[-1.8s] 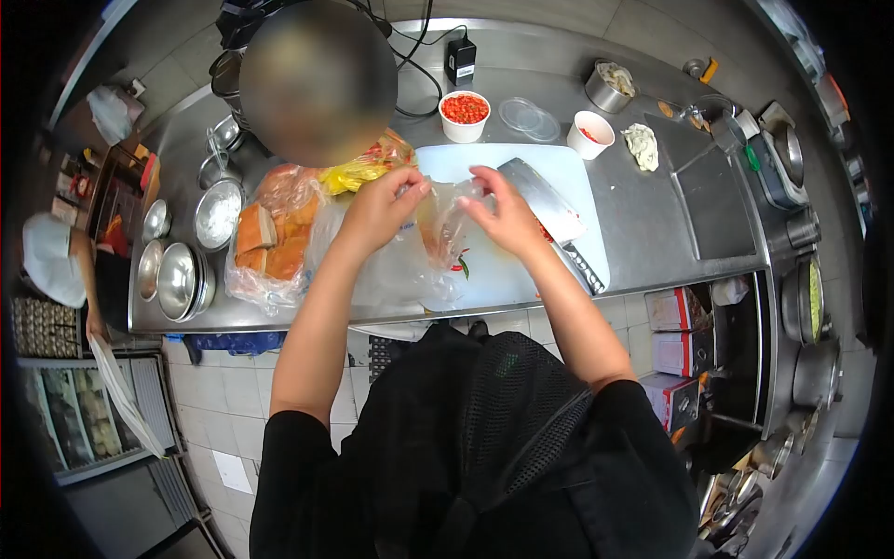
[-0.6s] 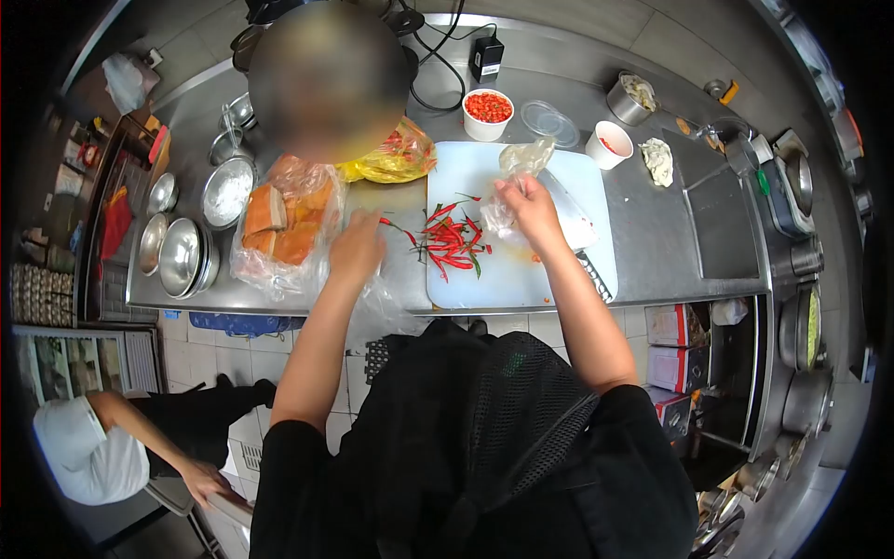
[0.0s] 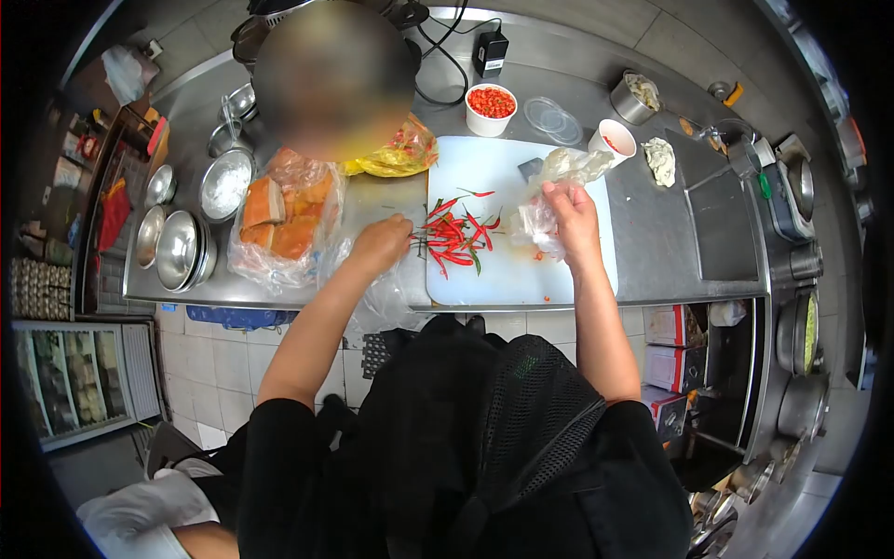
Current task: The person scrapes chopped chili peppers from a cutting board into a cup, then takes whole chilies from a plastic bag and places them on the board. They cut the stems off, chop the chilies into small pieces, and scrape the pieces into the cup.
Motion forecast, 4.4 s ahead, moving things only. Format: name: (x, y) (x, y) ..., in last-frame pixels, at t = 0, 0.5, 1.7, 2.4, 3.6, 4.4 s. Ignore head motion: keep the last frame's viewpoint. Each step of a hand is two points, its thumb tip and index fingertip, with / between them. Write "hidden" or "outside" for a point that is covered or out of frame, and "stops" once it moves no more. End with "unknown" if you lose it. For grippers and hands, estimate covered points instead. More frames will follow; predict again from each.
clear plastic bag: (553, 198) (576, 183) (349, 255) (398, 387) (439, 546) outside
clear plastic bag: (377, 296) (377, 296) (374, 283) (424, 403) (448, 534) outside
left hand: (405, 241)/(406, 233) (435, 222)/(428, 214) (341, 264)/(338, 251) (413, 405)/(398, 388) (436, 555)/(427, 550) outside
right hand: (546, 184)/(544, 192) (574, 177)/(568, 180) (385, 267)/(376, 220) (379, 372)/(357, 362) (496, 388)/(497, 379) (495, 395)/(498, 386)

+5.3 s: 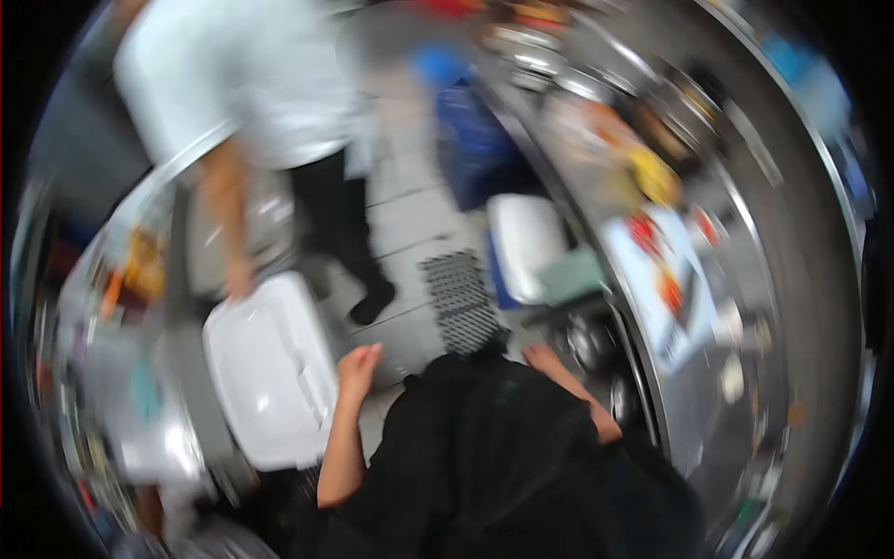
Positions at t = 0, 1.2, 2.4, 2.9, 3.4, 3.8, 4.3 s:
steel cleaver: (679, 330) (683, 303) (689, 312) stops
left hand: (377, 347)/(377, 358) (662, 256)/(660, 250) (683, 274)/(681, 274) (676, 270)/(681, 276) (677, 276)/(676, 277) (682, 281)/(680, 285) (672, 280)/(675, 285)
right hand: (521, 352)/(525, 353) (673, 325)/(674, 331) (679, 333)/(681, 339) stops

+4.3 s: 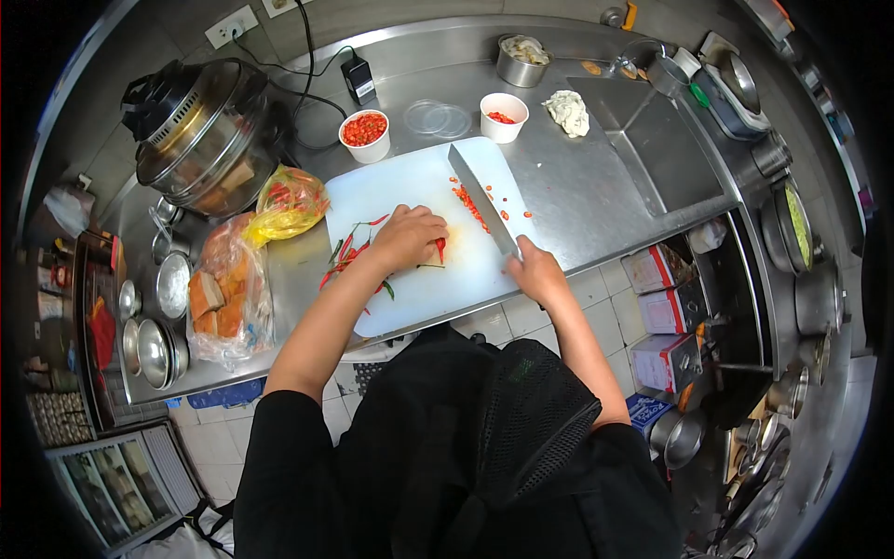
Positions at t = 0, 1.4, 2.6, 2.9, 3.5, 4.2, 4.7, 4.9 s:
steel cleaver: (483, 204) (484, 203) (433, 200) (429, 200) (431, 199) (427, 200) stops
left hand: (436, 245)/(443, 237) (420, 231)/(418, 229) (441, 246)/(440, 243) (440, 246)/(437, 244) (441, 247)/(436, 245) (429, 242)/(431, 241) stops
right hand: (512, 261)/(517, 248) (512, 260)/(518, 249) (465, 244)/(476, 240) (454, 237)/(466, 231) (457, 241)/(466, 230) (453, 236)/(463, 239) stops

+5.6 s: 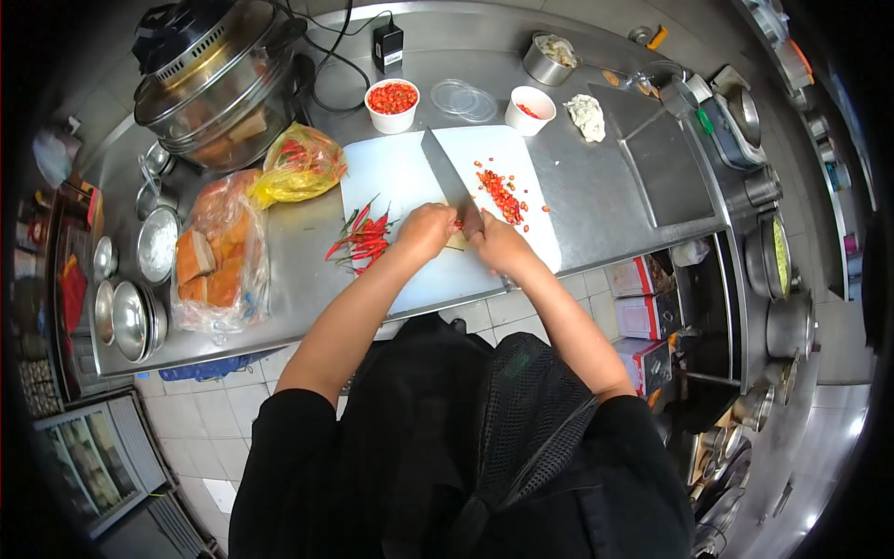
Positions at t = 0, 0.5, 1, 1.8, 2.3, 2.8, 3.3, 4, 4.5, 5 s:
steel cleaver: (451, 179) (448, 181) (449, 182) (545, 181) (523, 190) (540, 199) stops
left hand: (450, 228)/(447, 228) (452, 221)/(449, 222) (451, 224)/(448, 225) (430, 244)/(434, 235) (425, 247)/(425, 241) (425, 246)/(424, 234) (414, 265)/(417, 255) (423, 237)/(417, 236) (437, 257)/(434, 253) (390, 226)/(373, 224)
right hand: (474, 232)/(481, 221) (471, 224)/(478, 227) (472, 234)/(480, 231) (560, 235)/(565, 222) (545, 246)/(551, 236) (551, 252)/(557, 249) (555, 251)/(561, 241) stops

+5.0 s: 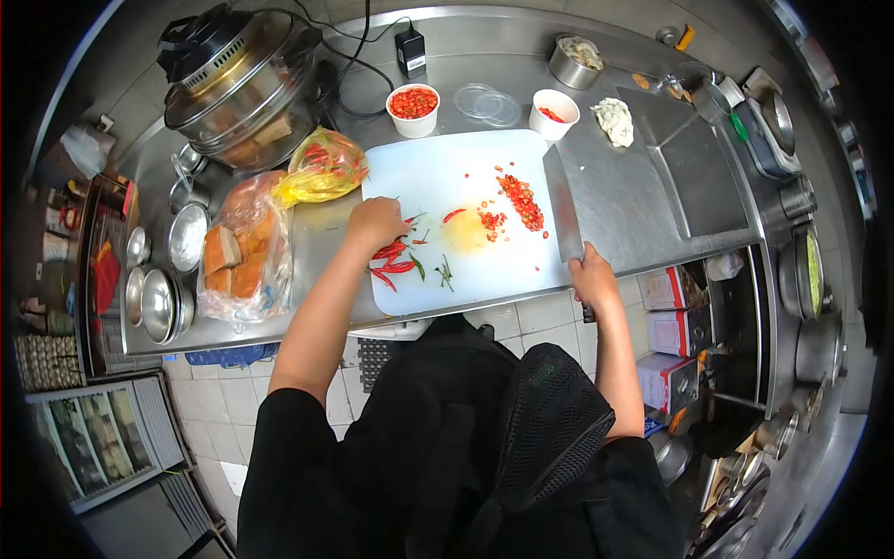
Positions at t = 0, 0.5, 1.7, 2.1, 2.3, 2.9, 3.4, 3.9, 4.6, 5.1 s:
steel cleaver: (563, 205) (562, 205) (560, 205) (560, 205) (561, 206) (562, 205) (562, 204) (561, 204) (556, 201) (464, 189)
small bunch of red chilies: (454, 214) (454, 214) (454, 214) (454, 214) (454, 214) (454, 214) (454, 214) (454, 214) (455, 214) (469, 226)
left hand: (407, 228)/(391, 226) (441, 198)/(438, 191) (409, 191)/(405, 189) (388, 233)/(393, 226) (390, 226)/(395, 221) (444, 201)/(442, 196) (432, 206)/(430, 198) (434, 206)/(433, 203) (450, 224)/(442, 214) (453, 226)/(456, 226)
right hand: (575, 259)/(581, 248) (574, 259)/(581, 249) (573, 260)/(582, 246) (572, 260)/(580, 249) (573, 258)/(582, 247) (574, 261)/(579, 252) (574, 259)/(580, 250) (572, 259)/(579, 251) (569, 259)/(576, 250) (495, 230)/(501, 228)

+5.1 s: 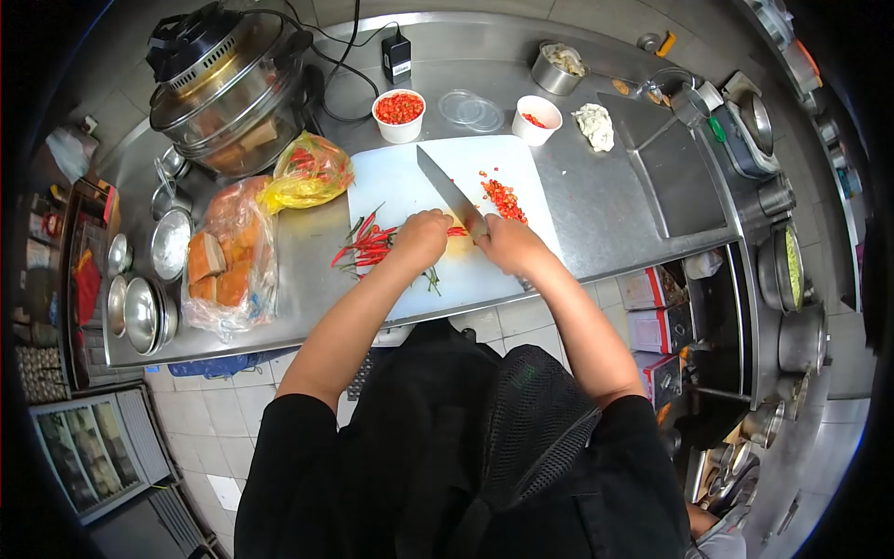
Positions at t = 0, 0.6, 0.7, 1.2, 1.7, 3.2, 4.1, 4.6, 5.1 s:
right hand: (482, 234)/(488, 232) (472, 230)/(478, 234) (475, 224)/(483, 232) (467, 229)/(480, 232) (467, 233)/(474, 234) (479, 239)/(482, 234) (472, 243)/(477, 238) (466, 241)/(471, 235) (466, 242)/(467, 229)

